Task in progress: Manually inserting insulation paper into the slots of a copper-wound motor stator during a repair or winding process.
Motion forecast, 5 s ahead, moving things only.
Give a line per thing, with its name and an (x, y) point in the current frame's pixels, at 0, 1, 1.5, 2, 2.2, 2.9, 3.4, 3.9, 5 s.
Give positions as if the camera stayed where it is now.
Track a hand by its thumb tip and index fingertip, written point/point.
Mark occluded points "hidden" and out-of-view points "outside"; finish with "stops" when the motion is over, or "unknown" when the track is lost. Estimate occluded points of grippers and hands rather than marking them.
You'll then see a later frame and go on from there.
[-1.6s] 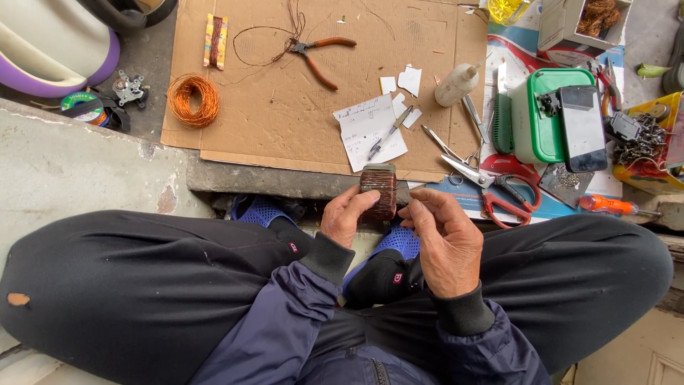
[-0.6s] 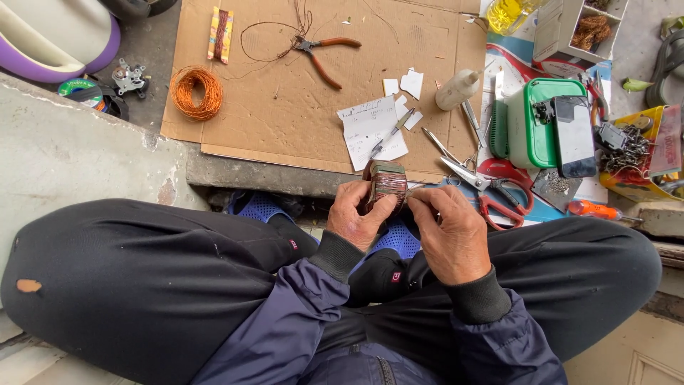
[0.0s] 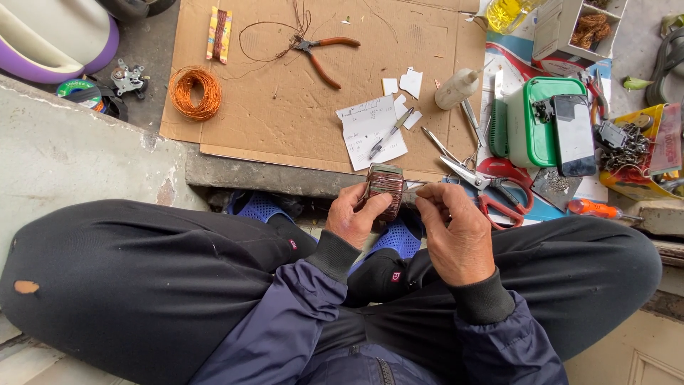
copper-wound motor stator: (384, 191) (383, 202) stops
right hand: (418, 199)/(419, 194) (410, 201)/(421, 186) (411, 203)/(415, 200) (409, 204)/(409, 197) (407, 205)/(405, 199) (398, 202)/(404, 193) (394, 197)/(398, 192) (395, 196)/(396, 196) (404, 206)/(398, 205)

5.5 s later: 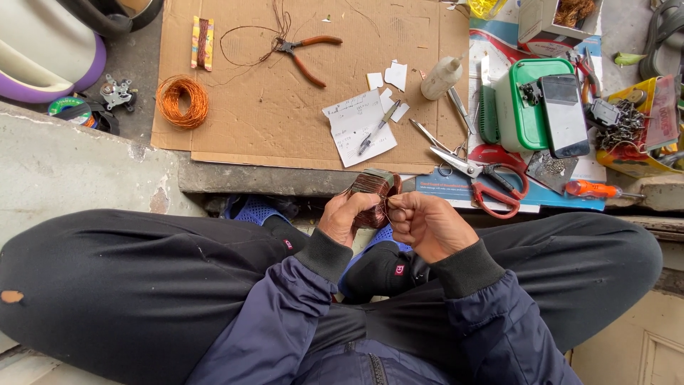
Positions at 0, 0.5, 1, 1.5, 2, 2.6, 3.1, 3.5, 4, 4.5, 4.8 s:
left hand: (377, 203)/(377, 189) (377, 189)/(374, 191) (370, 184)/(371, 191) (374, 188)/(372, 192) (372, 197)/(374, 196) (369, 187)/(371, 192) (371, 190)/(373, 194) (372, 190)/(372, 195) (379, 198)/(379, 198) (373, 191)/(376, 195) (372, 192)/(375, 195)
right hand: (397, 201)/(390, 202) (402, 202)/(406, 188) (382, 195)/(384, 190) (383, 192)/(382, 190) (391, 198)/(387, 202) (384, 200)/(390, 186) (381, 194)/(382, 192) (381, 192)/(383, 190) (390, 202)/(390, 206) (383, 204)/(388, 193) (382, 199)/(383, 195)

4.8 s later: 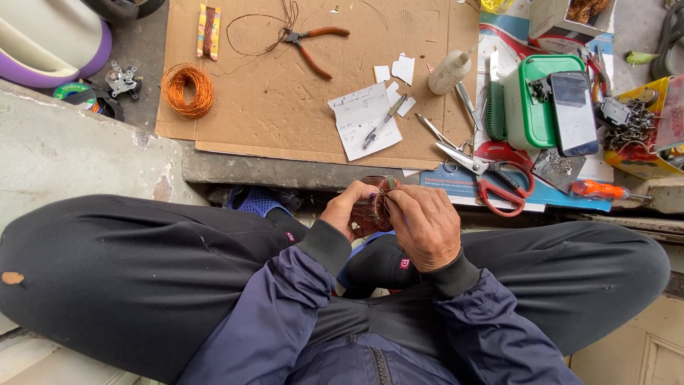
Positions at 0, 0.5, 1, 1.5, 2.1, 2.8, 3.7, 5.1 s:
copper-wound motor stator: (373, 203) (374, 204) (377, 201) (374, 204) (376, 204) (373, 205) (380, 203) (344, 195)
left hand: (377, 189)/(380, 191) (383, 191)/(379, 197) (381, 196)/(384, 196) (383, 190)/(383, 197) (386, 192)/(385, 197) (384, 189)/(382, 197) (388, 195)/(384, 197) (330, 188)/(342, 187)
right hand: (388, 196)/(389, 191) (388, 192)/(391, 189) (396, 197)/(394, 202) (391, 201)/(395, 190) (394, 200)/(393, 202) (390, 200)/(393, 193) (398, 204)/(394, 204) outside

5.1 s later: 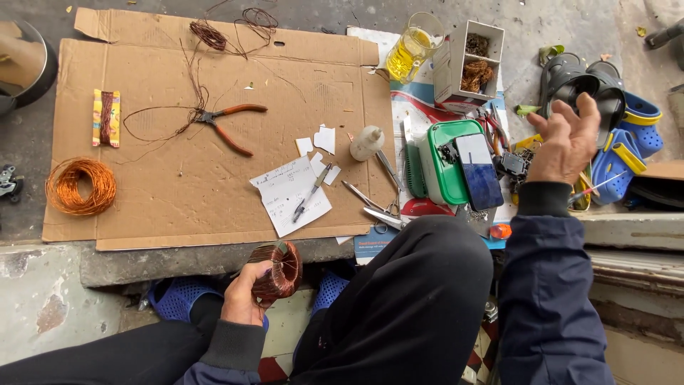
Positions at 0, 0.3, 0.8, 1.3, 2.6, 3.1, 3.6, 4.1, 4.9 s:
copper-wound motor stator: (276, 269) (283, 269) (286, 271) (280, 272) (282, 274) (287, 274) (291, 274) (289, 273) (289, 265)
left hand: (259, 266)/(273, 260) (267, 264)/(281, 260) (272, 261)/(289, 261) (284, 259)/(287, 258) (292, 264)/(293, 261) (301, 268)/(298, 274) (307, 265)/(307, 262) (306, 266)/(302, 264) (306, 272)/(294, 268)
right hand: (561, 121)/(584, 94) (602, 129)/(628, 98) (525, 176)/(517, 159) (327, 260)/(321, 239) (299, 272)/(297, 268) (316, 276)/(315, 270) (320, 272)/(317, 270) (322, 276)/(321, 267) (327, 285)/(325, 269)

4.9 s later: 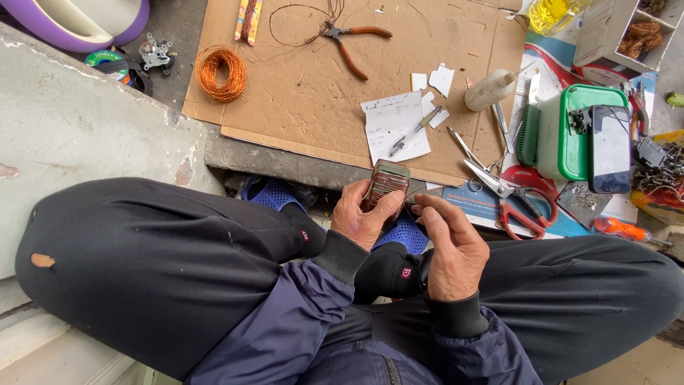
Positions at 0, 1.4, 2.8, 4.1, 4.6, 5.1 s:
copper-wound motor stator: (387, 189) (392, 210) (391, 208) (398, 209) (399, 212) (400, 219)
left hand: (405, 197)/(388, 195) (414, 193)/(403, 201) (412, 196)/(401, 200) (420, 207)/(410, 207) (422, 210)/(412, 211) (424, 208)/(413, 214)
right hand: (427, 211)/(427, 197) (419, 197)/(421, 190) (415, 208)/(421, 201) (417, 214)/(419, 209) (417, 217)/(419, 216) (423, 214)/(423, 213)

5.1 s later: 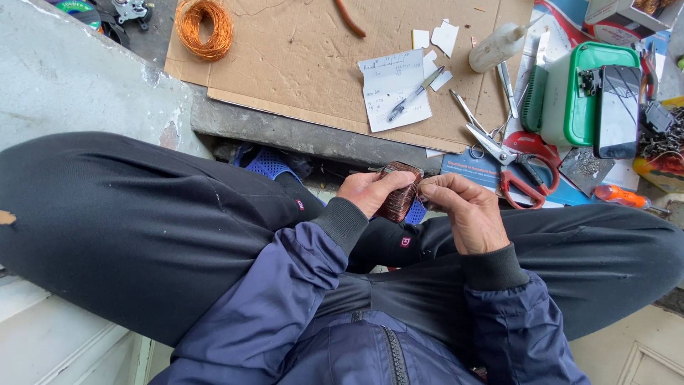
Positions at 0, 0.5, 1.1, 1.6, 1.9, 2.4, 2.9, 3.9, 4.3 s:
copper-wound motor stator: (399, 191) (396, 191) (398, 189) (400, 175) (394, 179) (397, 185) (397, 189) (393, 179) (395, 184)
left hand: (424, 180)/(412, 187) (425, 178)/(412, 186) (420, 183)/(404, 190) (421, 179)/(394, 184) (419, 176)/(401, 182) (421, 179)/(409, 185) (421, 182)/(411, 187) (415, 176)/(400, 182) (416, 178)/(402, 183)
right hand: (423, 187)/(423, 186) (420, 188)/(423, 182) (423, 186)/(422, 187) (435, 185)/(422, 186) (436, 193)/(443, 176) (424, 184)/(421, 184) (419, 185)/(423, 182) (428, 198)/(438, 178) (424, 181)/(422, 178)

